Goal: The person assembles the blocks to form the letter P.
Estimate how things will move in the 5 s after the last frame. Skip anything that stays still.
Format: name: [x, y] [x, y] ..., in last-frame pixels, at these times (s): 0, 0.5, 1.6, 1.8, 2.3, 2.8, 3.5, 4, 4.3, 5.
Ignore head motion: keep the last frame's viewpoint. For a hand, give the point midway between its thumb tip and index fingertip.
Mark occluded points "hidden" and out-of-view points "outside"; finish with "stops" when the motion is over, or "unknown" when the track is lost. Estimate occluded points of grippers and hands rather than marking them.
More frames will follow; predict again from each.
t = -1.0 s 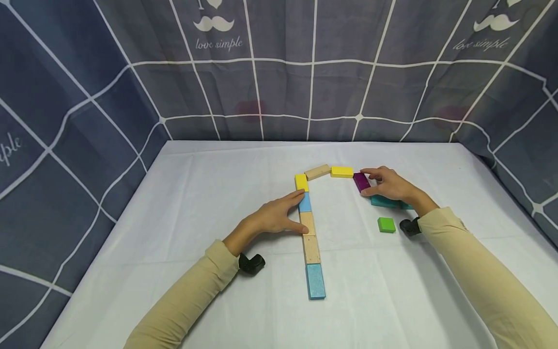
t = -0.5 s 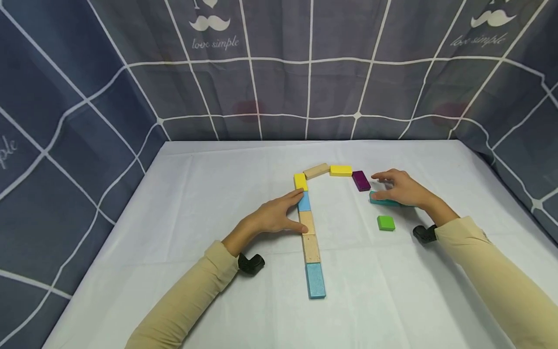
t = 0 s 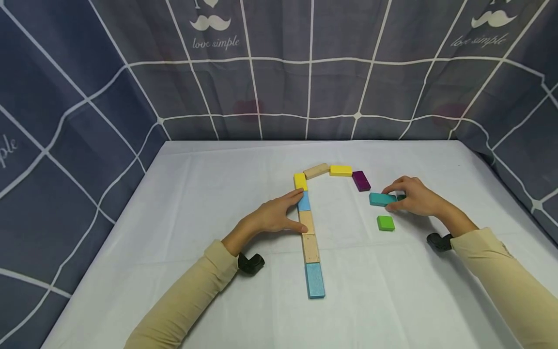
teal rectangular block: [383, 200] [365, 203] [356, 199] stops
teal rectangular block: [403, 198] [403, 198] [403, 198] [403, 198] [403, 198] [403, 198] [403, 198] [411, 202] [411, 202] [382, 191]
right hand: [384, 202] [368, 205] [360, 201] [361, 200] [363, 197] [379, 196] [418, 201] [416, 203] [417, 205] [387, 195]

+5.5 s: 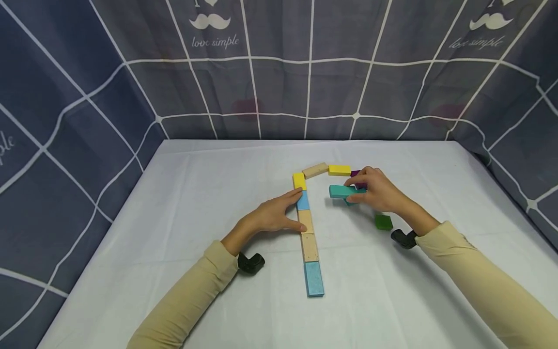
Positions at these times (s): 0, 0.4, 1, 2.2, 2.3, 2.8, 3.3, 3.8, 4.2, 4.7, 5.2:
teal rectangular block: [343, 192] [333, 195] stops
small green square block: [383, 222] [383, 222] [383, 222] [383, 222] [383, 222] [383, 222] [383, 222] [380, 216] [333, 202] [315, 198] [314, 200]
right hand: [346, 195] [336, 196] [334, 198] [335, 201] [335, 201] [360, 207] [390, 227] [379, 220] [333, 207] [313, 201] [312, 202]

